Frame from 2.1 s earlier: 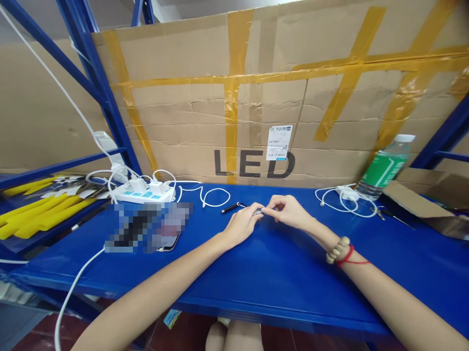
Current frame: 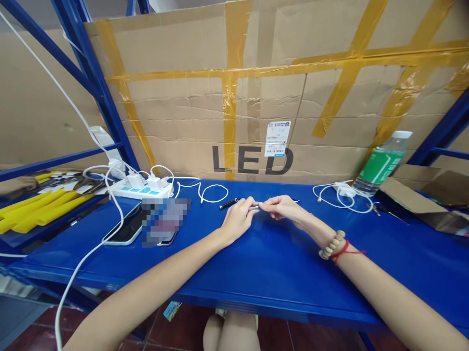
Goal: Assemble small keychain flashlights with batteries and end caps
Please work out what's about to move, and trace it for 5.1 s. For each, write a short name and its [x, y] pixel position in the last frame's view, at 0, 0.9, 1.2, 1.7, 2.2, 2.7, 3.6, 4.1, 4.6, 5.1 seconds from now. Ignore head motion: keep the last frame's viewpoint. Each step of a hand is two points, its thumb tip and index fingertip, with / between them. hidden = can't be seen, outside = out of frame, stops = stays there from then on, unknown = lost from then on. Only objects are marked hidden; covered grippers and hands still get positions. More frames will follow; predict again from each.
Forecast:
left hand: [256, 209]/[257, 210] [259, 205]/[264, 207] [259, 205]/[265, 204] [258, 205]/[260, 209] [257, 202]/[260, 201] [257, 203]/[259, 199] [259, 208]/[264, 209] [260, 212]/[263, 213] [258, 207]/[264, 204] [258, 204]/[262, 204]
right hand: [257, 207]/[262, 211] [262, 204]/[261, 204] [262, 203]/[261, 204] [259, 206]/[260, 206] [258, 202]/[255, 196] [261, 196]/[259, 192] [262, 209]/[265, 211] [261, 213]/[266, 216] [261, 205]/[262, 202] [263, 205]/[261, 203]

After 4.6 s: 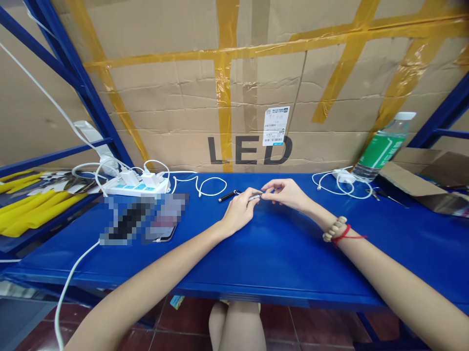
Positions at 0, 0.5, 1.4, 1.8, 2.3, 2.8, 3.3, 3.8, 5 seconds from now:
left hand: [258, 198]/[263, 195] [258, 195]/[262, 195] [260, 201]/[260, 201] [261, 201]/[268, 194] [257, 194]/[262, 196] [260, 198]/[260, 208] [258, 201]/[260, 210] [259, 201]/[262, 201] [258, 197]/[261, 196]
right hand: [260, 196]/[261, 193] [263, 196]/[261, 194] [260, 199]/[264, 201] [262, 200]/[264, 204] [261, 193]/[259, 189] [264, 200]/[262, 196] [260, 202]/[263, 203] [260, 198]/[261, 203] [258, 195]/[260, 194]

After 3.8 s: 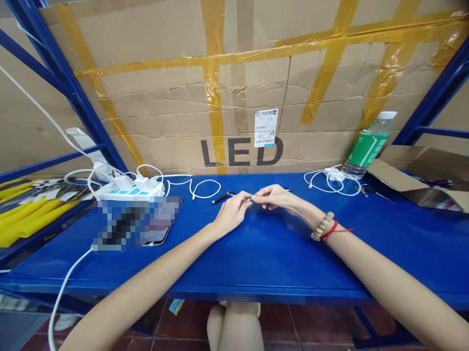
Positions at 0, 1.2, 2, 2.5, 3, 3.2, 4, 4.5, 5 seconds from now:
right hand: [250, 199]/[253, 204] [249, 196]/[252, 195] [255, 202]/[256, 201] [255, 202]/[256, 201] [255, 201]/[258, 200] [254, 202]/[258, 203] [250, 201]/[260, 209] [250, 197]/[258, 207] [272, 182]/[276, 188]

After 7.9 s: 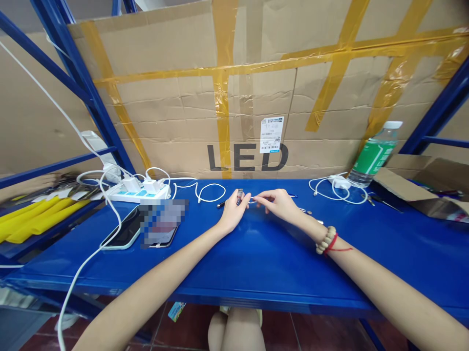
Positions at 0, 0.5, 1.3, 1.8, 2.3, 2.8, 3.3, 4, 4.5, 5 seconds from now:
silver keychain clip: [252, 202] [251, 204] [252, 205] [256, 190] [254, 191] [251, 192] [252, 202] [245, 202] [242, 202] hidden
left hand: [250, 194]/[245, 202] [250, 197]/[242, 204] [251, 199]/[244, 206] [250, 194]/[253, 199] [253, 198]/[254, 206] [248, 195]/[252, 200] [248, 205]/[248, 205] [238, 204]/[236, 204] [232, 204]/[235, 198] [248, 206]/[250, 204]
right hand: [254, 198]/[253, 205] [252, 209]/[255, 211] [253, 208]/[259, 215] [259, 193]/[259, 199] [258, 195]/[254, 193] [254, 195]/[250, 193] [256, 204]/[252, 200] [259, 206]/[254, 205] stops

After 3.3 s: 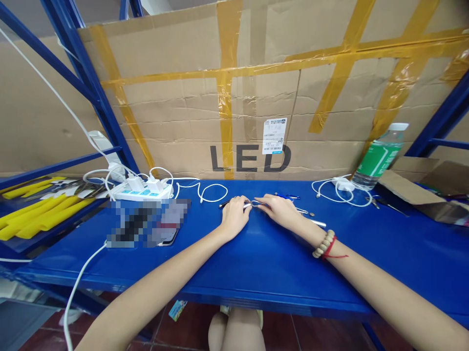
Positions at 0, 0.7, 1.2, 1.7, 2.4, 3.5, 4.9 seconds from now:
silver keychain clip: [254, 203] [247, 202] [244, 203] hidden hidden hidden hidden
left hand: [250, 206]/[250, 205] [240, 204]/[238, 204] [234, 204]/[237, 199] [249, 207]/[252, 204] [250, 206]/[254, 203] [250, 206]/[254, 203] [247, 204]/[251, 200]
right hand: [258, 205]/[254, 201] [261, 207]/[256, 206] [261, 208]/[255, 209] [261, 210]/[255, 208] [259, 210]/[255, 208] [261, 211]/[255, 208] [287, 196]/[288, 191]

